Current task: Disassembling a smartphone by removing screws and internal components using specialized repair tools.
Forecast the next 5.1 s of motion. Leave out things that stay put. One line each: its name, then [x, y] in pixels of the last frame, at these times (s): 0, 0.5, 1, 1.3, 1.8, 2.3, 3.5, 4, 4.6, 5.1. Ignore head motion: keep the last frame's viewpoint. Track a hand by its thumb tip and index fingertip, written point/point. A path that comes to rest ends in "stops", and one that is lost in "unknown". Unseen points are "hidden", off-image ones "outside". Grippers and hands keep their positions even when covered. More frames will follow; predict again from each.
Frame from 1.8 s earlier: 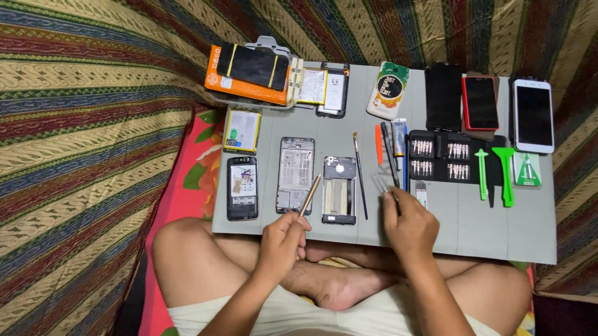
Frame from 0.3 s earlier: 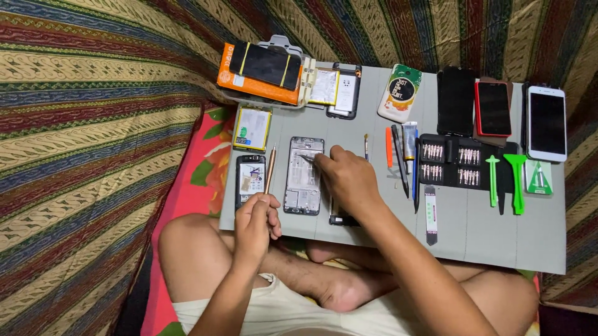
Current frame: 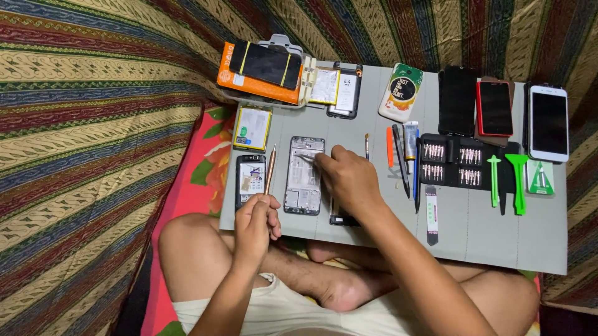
copper precision screwdriver: [271, 174] [274, 175] [280, 178] [317, 194] [353, 199] [362, 146] [338, 143] stops
silver curved tweezers: [309, 159] [310, 156] [363, 171] [392, 179] [408, 199] stops
left hand: [264, 199]/[276, 207] [267, 201]/[279, 210] [273, 203]/[287, 214] [307, 221]/[318, 228] [356, 221]/[360, 231] [358, 234]/[347, 205] [327, 164]/[322, 145] [347, 149]/[336, 145] [348, 151]/[342, 141] [351, 151]/[345, 127]
right hand: [325, 163]/[318, 158] [325, 160]/[319, 155] [346, 155]/[343, 149] [396, 191]/[403, 187] [358, 192]/[357, 180] [349, 154]/[352, 148] [339, 152]/[332, 146] [338, 158]/[339, 157] stops

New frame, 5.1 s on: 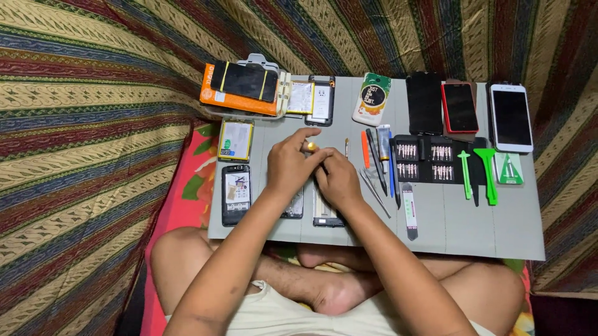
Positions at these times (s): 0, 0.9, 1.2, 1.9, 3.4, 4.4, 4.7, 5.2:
left hand: [326, 153]/[318, 132] [328, 153]/[314, 151] [320, 149]/[305, 150] [324, 149]/[307, 150] [323, 146]/[307, 147] [324, 152]/[307, 154] [316, 155]/[318, 144] [324, 150]/[312, 147]
right hand: [318, 163]/[315, 159] [334, 165]/[321, 156] [335, 163]/[320, 153] [333, 164]/[320, 156] [334, 164]/[321, 157] [314, 167]/[321, 163] [318, 158]/[314, 158] [331, 167]/[320, 152]

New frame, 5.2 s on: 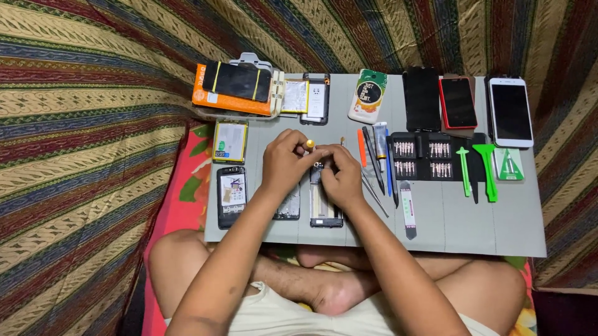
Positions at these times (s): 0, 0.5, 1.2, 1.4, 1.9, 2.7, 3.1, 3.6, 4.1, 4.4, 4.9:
copper precision screwdriver: [309, 147] [304, 141] [256, 152] [254, 153] stops
silver curved tweezers: [374, 193] [374, 193] [374, 193] [374, 193] [362, 179] [300, 165] [271, 158] [263, 157] stops
left hand: [321, 151]/[308, 149] [322, 144]/[302, 146] [268, 146]/[255, 151] [263, 144]/[250, 151] [260, 141]/[248, 148] [262, 140]/[248, 148] stops
right hand: [328, 168]/[317, 154] [328, 167]/[319, 155] [355, 161]/[345, 149] [374, 178]/[367, 173] [377, 192]/[378, 190] [334, 175]/[335, 166] [302, 171]/[296, 165] [297, 168]/[292, 165] stops

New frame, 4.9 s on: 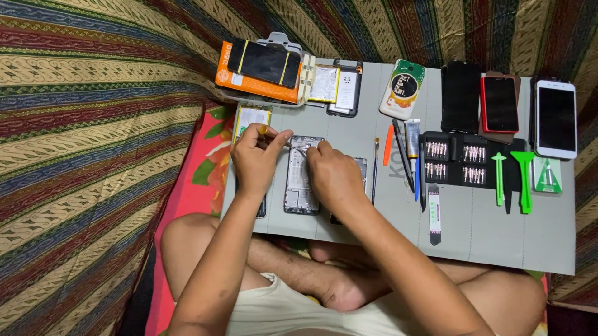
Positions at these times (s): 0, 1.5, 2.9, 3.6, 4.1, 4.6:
copper precision screwdriver: [276, 137] [276, 138] [273, 139] [272, 141] [358, 213] [392, 189]
silver curved tweezers: [302, 152] [301, 153] [300, 152] [359, 165] [397, 173] [446, 180]
left hand: [291, 131]/[275, 137] [292, 132]/[275, 138] [288, 131]/[271, 137] [289, 136]/[273, 142] [363, 223]/[373, 221] [393, 213]/[401, 196]
right hand: [318, 160]/[315, 159] [316, 160]/[314, 160] [316, 154]/[309, 155] [338, 157]/[331, 149] [399, 192]/[401, 181] [444, 198]/[454, 185]

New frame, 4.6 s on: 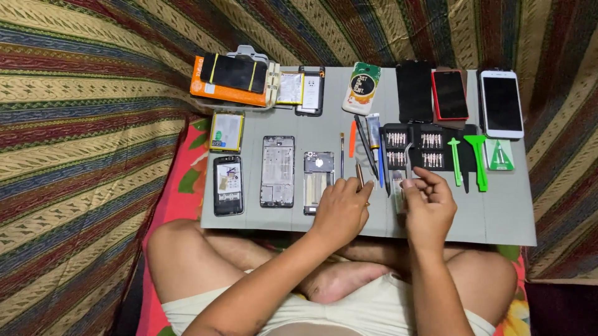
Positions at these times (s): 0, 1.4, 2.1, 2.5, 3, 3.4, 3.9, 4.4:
copper precision screwdriver: [360, 178] [344, 187] stops
silver curved tweezers: [408, 166] [427, 316] [410, 313] [408, 316] [407, 302] [328, 230] [363, 221] [361, 187]
left hand: [363, 202]/[370, 185] [412, 304]/[421, 310] [395, 302]/[402, 307] [396, 302]/[401, 306] [387, 284]/[396, 292] [322, 255]/[331, 236] [340, 238]/[340, 221] [342, 216]/[332, 189]
right hand: [408, 183]/[416, 170] [145, 325]/[147, 322] outside unknown

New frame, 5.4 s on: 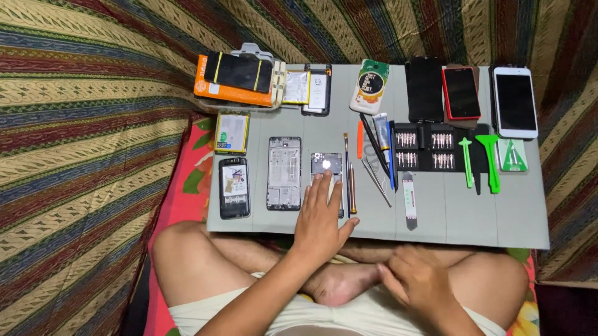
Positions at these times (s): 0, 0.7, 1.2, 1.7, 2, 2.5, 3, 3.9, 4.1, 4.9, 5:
copper precision screwdriver: [352, 189] [352, 189] [352, 189] [352, 189] [352, 189] [352, 189] [352, 189] [352, 189] [352, 189] [366, 173] [370, 175]
silver curved tweezers: [376, 182] [376, 182] [376, 182] [371, 170] [371, 172] [372, 176] [372, 176] [372, 176] [372, 176] hidden hidden
black phone rear housing frame: [327, 172] [327, 172] [327, 172] [327, 172] [327, 172] [327, 172] [327, 172] [336, 194] [337, 194] [335, 180] [338, 181]
blue plastic spudger: [392, 168] [392, 168] [392, 168] [392, 168] [392, 168] [392, 168] [395, 140] [393, 150] [393, 149] [381, 153] [381, 153]
black plastic spudger: [395, 166] [395, 166] [395, 166] [395, 166] [395, 166] [399, 143] [396, 140] [395, 147] [393, 145] stops
left hand: [355, 218]/[337, 182] [353, 220]/[335, 182] [355, 219]/[337, 182] [358, 217]/[339, 182] [357, 217]/[339, 183] [357, 218]/[340, 183] [349, 203]/[337, 173] [333, 175]/[328, 150] [334, 176]/[328, 150] [337, 178]/[339, 151] [340, 177]/[345, 151]
right hand: [390, 262]/[397, 266] [429, 310]/[454, 311] [382, 201]/[395, 191] [372, 180]/[379, 178] [372, 180]/[377, 179] [395, 162]/[401, 157] [391, 167]/[394, 161] [392, 173]/[394, 174] [397, 174]/[401, 176] [363, 182]/[369, 170] [368, 181]/[375, 167]

